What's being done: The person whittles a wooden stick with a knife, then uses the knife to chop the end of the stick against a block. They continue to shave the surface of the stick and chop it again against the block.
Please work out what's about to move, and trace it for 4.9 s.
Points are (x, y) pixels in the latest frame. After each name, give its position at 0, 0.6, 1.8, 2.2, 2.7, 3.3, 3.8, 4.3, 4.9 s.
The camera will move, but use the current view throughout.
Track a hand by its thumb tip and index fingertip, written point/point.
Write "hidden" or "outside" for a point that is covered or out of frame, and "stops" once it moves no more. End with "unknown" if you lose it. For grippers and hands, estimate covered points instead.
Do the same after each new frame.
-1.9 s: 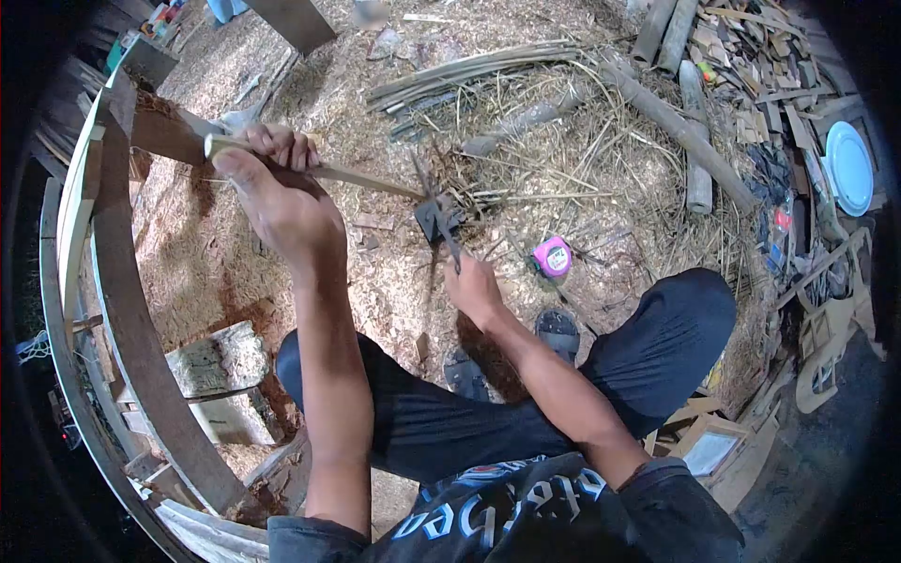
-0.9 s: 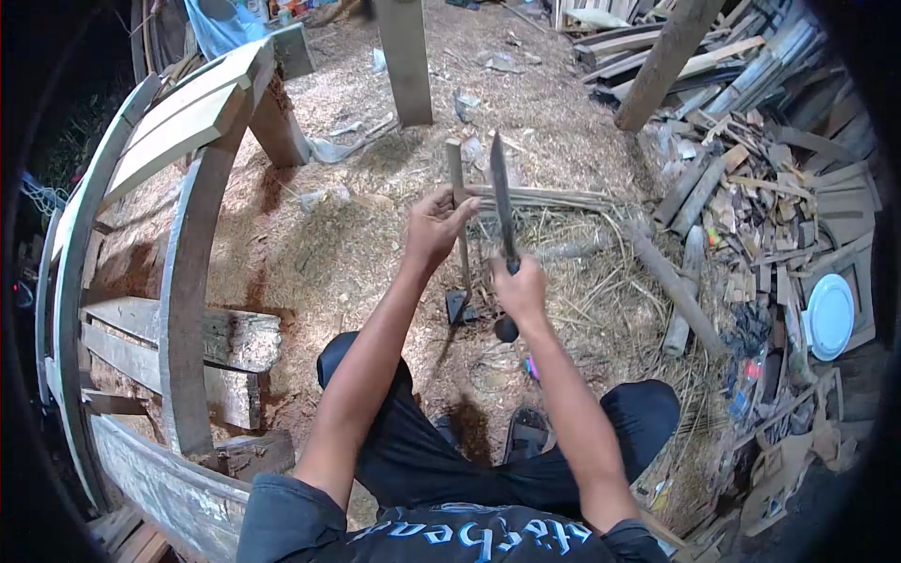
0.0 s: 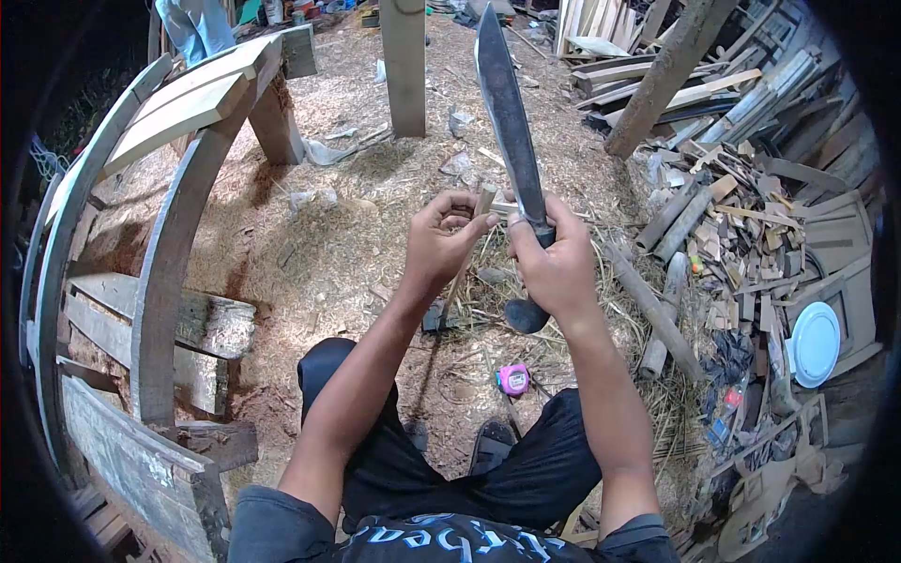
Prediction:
thin wooden stick: (465, 260) (507, 205) (499, 213) (499, 213) (503, 213) (495, 258) (482, 242) (453, 227) (440, 233)
large knife with black handle: (520, 162) (539, 158) (520, 159) (518, 159) (517, 162) (530, 176) (481, 186) (455, 303) (497, 191)
left hand: (493, 218)/(483, 205) (510, 217)/(494, 210) (503, 222)/(500, 204) (503, 222)/(500, 204) (503, 225)/(500, 206) (603, 100)/(602, 60) (491, 199)/(492, 170) (438, 182)/(435, 164) (428, 188)/(447, 191)
right hand: (514, 222)/(514, 219) (512, 208)/(521, 200) (518, 215)/(524, 195) (518, 217)/(525, 191) (523, 219)/(529, 194) (530, 233)/(538, 208) (492, 251)/(505, 236) (456, 335)/(466, 331) (482, 238)/(491, 238)

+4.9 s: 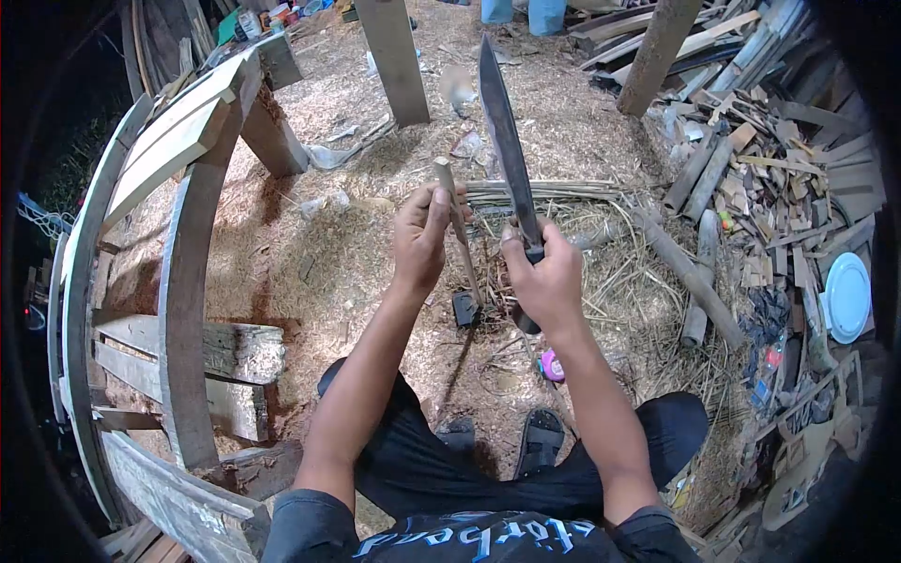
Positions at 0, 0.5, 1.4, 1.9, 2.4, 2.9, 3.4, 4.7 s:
thin wooden stick: (460, 236) (475, 270) (488, 271) (492, 264) (498, 262) (487, 257) (481, 261) (471, 257)
large knife with black handle: (517, 180) (495, 154) (505, 158) (507, 179) (500, 193) (490, 221) (486, 250) (480, 250)
left hand: (438, 189)/(460, 188) (487, 221)/(497, 211) (364, 118)/(388, 71) (524, 109)/(523, 39) (481, 205)/(484, 188) (459, 206)/(465, 188) (450, 201)/(453, 183) (433, 196)/(434, 175)
right hand: (508, 237)/(517, 233) (507, 234)/(511, 202) (526, 245)/(531, 220) (522, 251)/(531, 261) (519, 249)/(521, 261) (503, 273)/(504, 283) (497, 297)/(500, 306) (496, 302)/(496, 307)

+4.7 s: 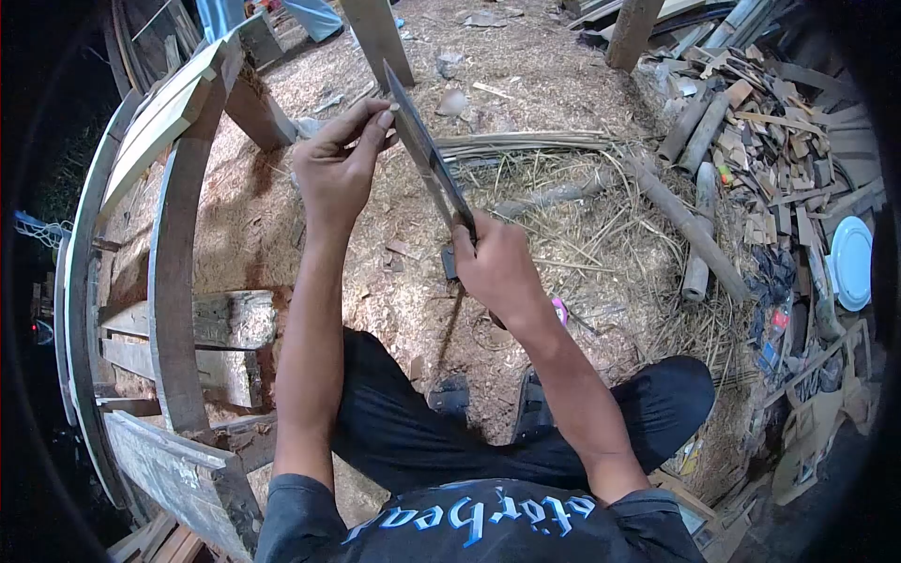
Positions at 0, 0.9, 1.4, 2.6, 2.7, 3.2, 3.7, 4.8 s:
thin wooden stick: (427, 176) (409, 157) (426, 157) (429, 164) (430, 167) (422, 170) (411, 193) (401, 211)
large knife with black handle: (442, 176) (448, 192) (444, 163) (439, 158) (448, 183) (450, 199) (446, 226) (460, 260)
left hand: (382, 118)/(383, 100) (371, 100)/(374, 82) (407, 114)/(397, 91) (411, 137)/(404, 110) (412, 137)/(404, 110) (399, 136)/(393, 113) (343, 152)/(345, 130) (311, 175)/(311, 156)
right hand: (462, 227)/(465, 236) (462, 232)/(468, 247) (456, 213)/(459, 223) (451, 218)/(455, 232) (459, 224)/(462, 240) (466, 239)/(468, 246) (446, 269)/(450, 272) (457, 290)/(457, 289)

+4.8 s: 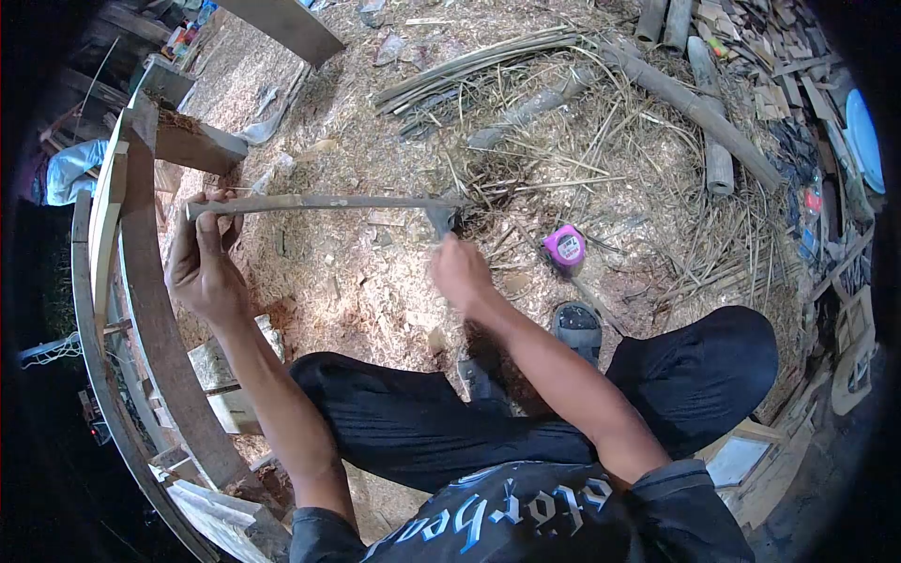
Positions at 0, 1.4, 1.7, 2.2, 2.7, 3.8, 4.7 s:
thin wooden stick: (321, 203) (324, 190) (321, 191) (321, 191) (316, 191) (319, 183) (330, 149)
large knife with black handle: (436, 218) (402, 192) (461, 209) (467, 216) (390, 227) (464, 221) (442, 183)
left hand: (202, 216)/(199, 194) (201, 198)/(198, 174) (201, 203)/(197, 177) (197, 201)/(195, 178) (197, 201)/(195, 175) (200, 181)/(201, 160) (266, 97)/(270, 80)
right hand: (442, 254)/(444, 251) (430, 243)/(429, 247) (472, 242)/(475, 245) (473, 250)/(478, 256) (401, 251)/(402, 258) (470, 254)/(476, 259) (453, 217)/(461, 222)

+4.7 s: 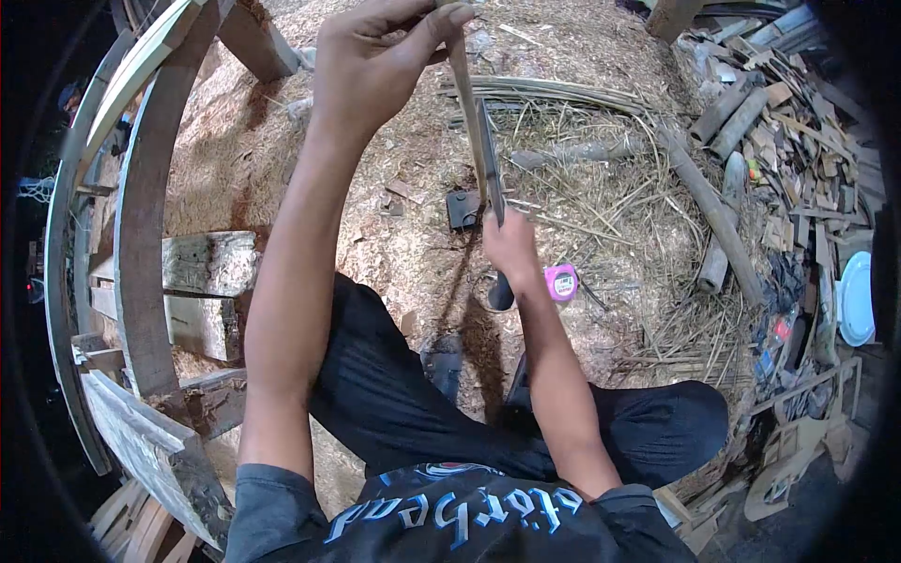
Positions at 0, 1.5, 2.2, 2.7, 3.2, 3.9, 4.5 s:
thin wooden stick: (466, 99) (472, 112) (460, 124) (459, 109) (455, 110) (443, 111) (436, 110)
large knife with black handle: (493, 180) (504, 145) (506, 148) (491, 206) (487, 203) (484, 218) (480, 192)
left hand: (444, 19)/(447, 9) (504, 1)/(482, 8) outside/(480, 15) outside/(465, 1) outside/(438, 7) (413, 2)/(415, 23) (438, 4)/(398, 34)
right hand: (490, 215)/(493, 222) (494, 174)/(487, 185) (491, 179)/(485, 191) (488, 227)/(491, 235) (484, 242)/(488, 249) (479, 248)/(487, 237) (476, 224)/(477, 214)

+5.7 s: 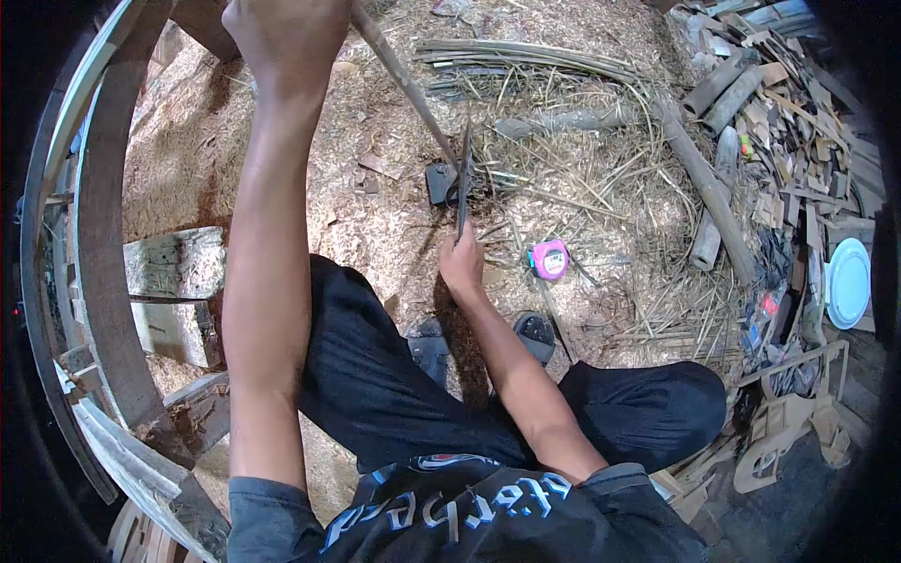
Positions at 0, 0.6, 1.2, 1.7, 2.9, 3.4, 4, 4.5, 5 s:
thin wooden stick: (398, 73) (458, 71) (586, 67) (571, 92) (529, 219) (517, 221) (501, 219) (496, 226) (494, 235)
large knife with black handle: (463, 197) (476, 190) outside outside (516, 67) (516, 67) (539, 32) (537, 41) (529, 71)
left hand: outside (450, 22)/(473, 53) (610, 23)/(622, 49) (599, 13)/(612, 12) (597, 114)/(593, 136) (588, 109)/(581, 137) (563, 99)/(571, 82) (566, 98)/(567, 70) (567, 121)/(566, 101)
right hand: (451, 235)/(464, 220) (463, 217)/(473, 215) outside (727, 51)/(739, 29) (645, 75)/(656, 78) (644, 65)/(658, 70) (654, 63)/(663, 69) (648, 58)/(657, 64) (645, 78)/(659, 86)

